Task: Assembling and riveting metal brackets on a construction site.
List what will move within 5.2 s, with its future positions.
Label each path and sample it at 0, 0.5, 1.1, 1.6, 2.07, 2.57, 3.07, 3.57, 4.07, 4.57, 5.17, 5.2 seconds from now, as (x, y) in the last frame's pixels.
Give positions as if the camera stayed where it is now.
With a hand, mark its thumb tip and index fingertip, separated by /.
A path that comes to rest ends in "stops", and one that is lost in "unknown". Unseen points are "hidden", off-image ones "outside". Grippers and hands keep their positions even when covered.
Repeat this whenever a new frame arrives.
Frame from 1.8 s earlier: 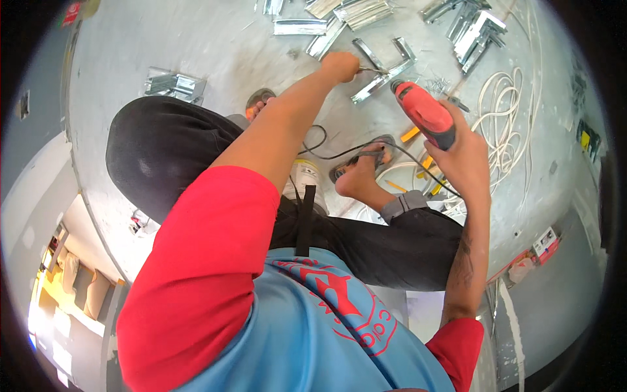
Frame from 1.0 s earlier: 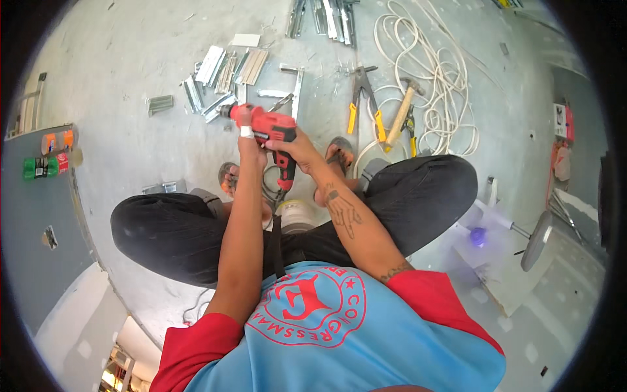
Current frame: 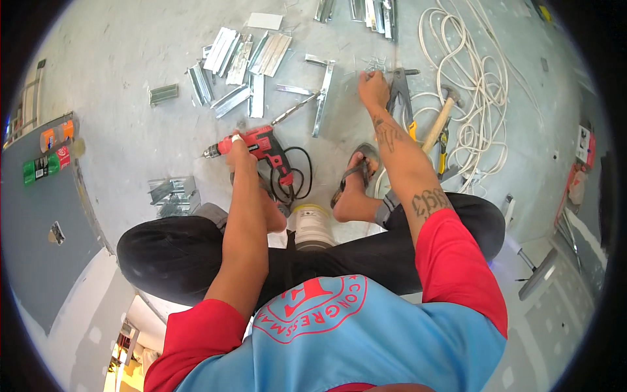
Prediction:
yellow-handled rivet gun: (401, 100) (401, 100) (401, 100) (401, 100) (407, 106) (418, 95) (443, 60) (392, 221) (376, 224) (375, 220) (428, 191) (430, 189)
small blind rivet: hidden hidden hidden (345, 105) hidden hidden hidden (438, 162) (426, 167) (420, 161) (489, 100) (496, 97)
left hand: (234, 126)/(236, 134) (232, 119)/(221, 132) (271, 102)/(253, 102) (342, 100)/(339, 99) (349, 62)/(343, 64) (364, 58)/(355, 39) (304, 29)/(307, 4) (406, 141)/(380, 79) (406, 157)/(397, 123) (396, 149)/(376, 114) (392, 203)/(366, 172) (387, 203)/(359, 173)
right hand: (365, 72)/(372, 74) (372, 66)/(375, 67) (370, 67)/(373, 70) (347, 100)/(343, 105) (394, 91)/(420, 85) (419, 83)/(428, 78) (454, 57)/(443, 41) (422, 201)/(373, 169) (410, 190)/(353, 174) (411, 181)/(361, 165) (446, 166)/(387, 152) (445, 171)/(392, 157)

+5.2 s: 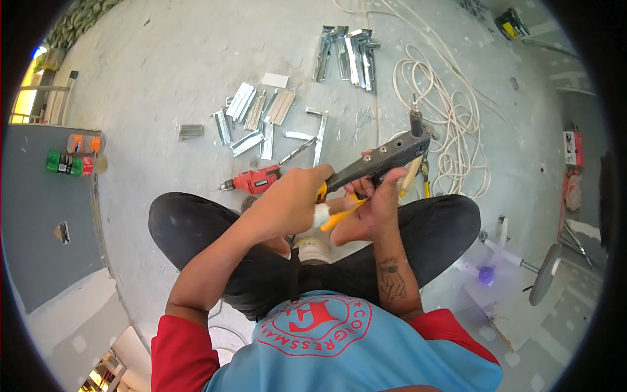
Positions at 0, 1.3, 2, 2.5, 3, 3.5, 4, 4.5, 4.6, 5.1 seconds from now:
yellow-handled rivet gun: (367, 166) (337, 165) (332, 165) (338, 164) (331, 167) (331, 161) (334, 165) (329, 165) stops
left hand: (344, 187)/(326, 173) (327, 169)/(334, 188) (327, 175)/(339, 193) (331, 175)/(343, 184) (327, 178)/(336, 191) (332, 180)/(340, 186) (328, 174)/(340, 182) stops
right hand: (394, 170)/(356, 173) (328, 148)/(331, 152) (321, 151)/(330, 156) (326, 154)/(333, 170) (322, 151)/(337, 166) (320, 157)/(333, 168) (320, 155)/(331, 173) (321, 161)/(339, 167) (326, 154)/(338, 164) (315, 158)/(330, 169)

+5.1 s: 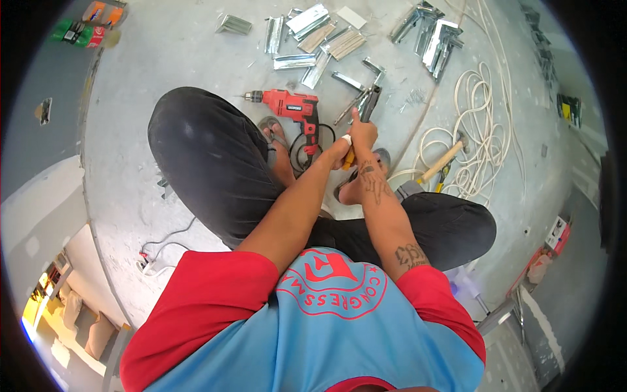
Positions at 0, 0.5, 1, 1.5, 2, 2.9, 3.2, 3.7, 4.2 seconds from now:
yellow-handled rivet gun: (364, 116) (360, 115) (360, 113) (356, 114) (363, 116) (391, 136) (387, 129) (386, 115) (386, 115)
locking C-clamp pliers: (347, 110) (347, 110) (347, 110) (347, 110) (347, 110) (347, 110) (357, 99) (356, 103) (358, 89)
left hand: (356, 128)/(363, 141) (348, 124)/(355, 141) (353, 125)/(359, 138) (347, 123)/(355, 137) (344, 119)/(360, 138) (371, 134)/(360, 140) (347, 108)/(340, 104) (346, 116)/(339, 111) (334, 101)/(331, 96)
right hand: (351, 106)/(358, 123) (368, 96)/(368, 115) (352, 106)/(352, 124) (367, 98)/(367, 117) (352, 105)/(354, 124) (402, 123)/(396, 136) (385, 114)/(385, 126) (353, 106)/(360, 112) (353, 102)/(355, 107)

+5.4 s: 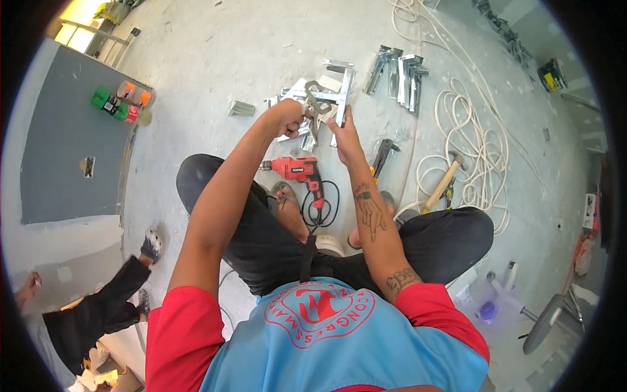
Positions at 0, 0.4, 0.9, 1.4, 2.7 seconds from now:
locking C-clamp pliers: (312, 111) (320, 97) (232, 36) (228, 40) (261, 34)
F-shaped metal bracket: (343, 99) (360, 89) (351, 61) (320, 47) (304, 72)
left hand: (308, 110)/(308, 116) (300, 113)/(313, 95) (258, 42)/(245, 31) (247, 41)/(241, 38) (304, 69)/(295, 33)
right hand: (329, 117)/(340, 103) (349, 98)/(353, 92) (372, 86)/(345, 77) (370, 90)/(326, 95) (360, 91)/(382, 68)

